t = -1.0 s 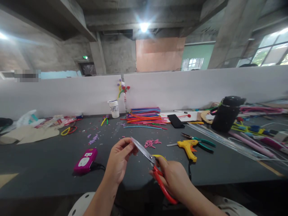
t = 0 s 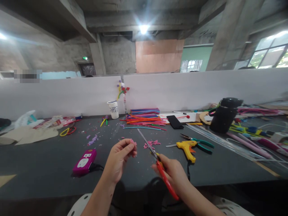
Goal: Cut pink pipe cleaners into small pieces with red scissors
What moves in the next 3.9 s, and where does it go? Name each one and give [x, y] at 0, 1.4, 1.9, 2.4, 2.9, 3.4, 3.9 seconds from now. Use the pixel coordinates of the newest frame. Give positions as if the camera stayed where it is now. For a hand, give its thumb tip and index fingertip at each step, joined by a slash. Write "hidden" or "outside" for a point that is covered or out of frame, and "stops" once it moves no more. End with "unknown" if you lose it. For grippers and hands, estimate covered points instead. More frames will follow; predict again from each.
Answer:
red and yellow handled scissors: [158, 161] [152, 165] [152, 164] [152, 164] [152, 165] [160, 150] [159, 151]
short pink pipe cleaner piece: [135, 144] [130, 141] [131, 141] [130, 141] [130, 140] [150, 156] [153, 160]
left hand: [134, 144]/[135, 145] [132, 143]/[133, 143] [133, 144]/[133, 144] [133, 144]/[133, 144] [133, 144]/[133, 144] [151, 157]/[150, 159] [155, 163]/[154, 166]
right hand: [151, 164]/[159, 169] [149, 174]/[154, 167] [149, 169]/[154, 167] [148, 169]/[154, 168] [148, 169]/[154, 169] [152, 156]/[154, 158] [152, 159]/[155, 161]

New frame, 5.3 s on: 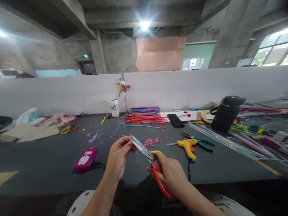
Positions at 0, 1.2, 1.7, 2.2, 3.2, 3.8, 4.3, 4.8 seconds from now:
red and yellow handled scissors: [152, 161] [152, 161] [151, 162] [151, 161] [158, 147] [158, 148] [152, 162] [151, 161]
short pink pipe cleaner piece: [131, 139] [131, 139] [131, 139] [130, 139] [154, 159] [147, 151] [132, 139] [132, 139]
left hand: [133, 142]/[134, 141] [134, 141]/[134, 141] [133, 141]/[134, 141] [132, 141]/[133, 140] [154, 156]/[156, 160] [148, 150]/[147, 151] [135, 142]/[135, 144] [134, 141]/[135, 144]
right hand: [148, 166]/[154, 162] [148, 166]/[154, 163] [148, 165]/[155, 164] [147, 166]/[155, 165] [154, 154]/[156, 157] [151, 154]/[156, 156] [150, 166]/[154, 162] [150, 165]/[155, 163]

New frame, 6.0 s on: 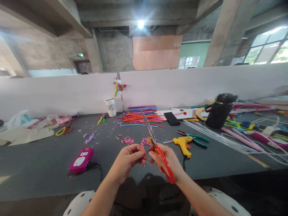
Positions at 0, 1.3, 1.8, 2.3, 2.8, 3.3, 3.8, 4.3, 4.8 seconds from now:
red and yellow handled scissors: [156, 146] [148, 159] [148, 160] [147, 159] [147, 160] [153, 155] [156, 142] [155, 142] [157, 143]
short pink pipe cleaner piece: [144, 149] [129, 139] [127, 138] [126, 138] [126, 139] [129, 139] [150, 156] [150, 157] [142, 147]
left hand: [145, 152]/[144, 154] [131, 141]/[131, 142] [129, 140]/[129, 143] [128, 141]/[129, 142] [128, 140]/[129, 141] [131, 141]/[131, 144] [151, 158]/[151, 161] [150, 157]/[150, 159] [143, 148]/[142, 151]
right hand: [148, 152]/[150, 154] [145, 167]/[150, 161] [146, 163]/[150, 161] [146, 163]/[151, 162] [145, 164]/[151, 163] [146, 159]/[153, 164] [149, 149]/[150, 152] [148, 149]/[151, 152] [149, 150]/[153, 153]

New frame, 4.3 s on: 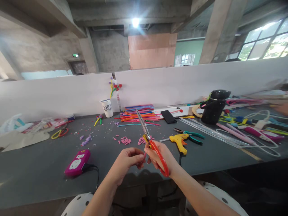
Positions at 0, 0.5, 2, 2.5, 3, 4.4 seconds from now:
red and yellow handled scissors: [150, 141] [152, 142] [149, 152] [150, 141] [154, 140] [145, 161]
short pink pipe cleaner piece: [145, 156] [137, 146] [131, 142] [145, 154] [139, 147] [124, 139]
left hand: [145, 157]/[145, 158] [138, 148]/[137, 151] [131, 144]/[131, 146] [145, 153]/[146, 155] [140, 149]/[139, 152] [124, 140]/[125, 142]
right hand: [143, 148]/[146, 151] [144, 149]/[149, 152] [141, 157]/[149, 161] [143, 148]/[145, 151] [147, 145]/[151, 152] [141, 165]/[148, 167]

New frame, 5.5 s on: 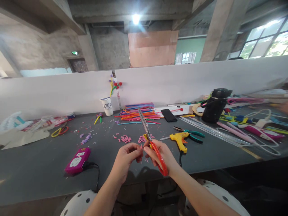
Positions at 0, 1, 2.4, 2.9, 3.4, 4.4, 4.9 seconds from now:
red and yellow handled scissors: [151, 142] [143, 157] [160, 131] [166, 128] [171, 129] [157, 136] [152, 138]
short pink pipe cleaner piece: [142, 148] [123, 139] hidden hidden hidden hidden hidden
short pink pipe cleaner piece: hidden hidden hidden hidden hidden [121, 140] [145, 151]
left hand: [143, 150]/[142, 152] [125, 140]/[125, 141] [137, 142]/[137, 139] [181, 169]/[172, 149] [157, 156]/[163, 152] [122, 141]/[123, 144] [144, 154]/[144, 156]
right hand: [143, 148]/[145, 150] [142, 161]/[146, 159] [156, 131]/[159, 139] [163, 125]/[160, 134] [165, 131]/[165, 131] [156, 137]/[159, 140] [146, 145]/[147, 148]

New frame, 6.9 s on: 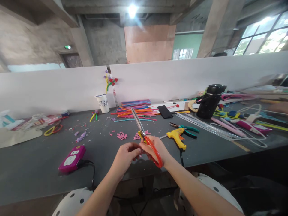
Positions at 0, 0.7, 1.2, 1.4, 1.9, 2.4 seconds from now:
red and yellow handled scissors: [145, 137] [142, 151] [142, 154] stops
short pink pipe cleaner piece: [141, 152] [124, 135] [120, 134] stops
left hand: [142, 149]/[143, 150] [125, 137]/[126, 138] [122, 136]/[122, 139] stops
right hand: [139, 144]/[143, 147] [141, 156]/[144, 150] [139, 158]/[144, 153] stops

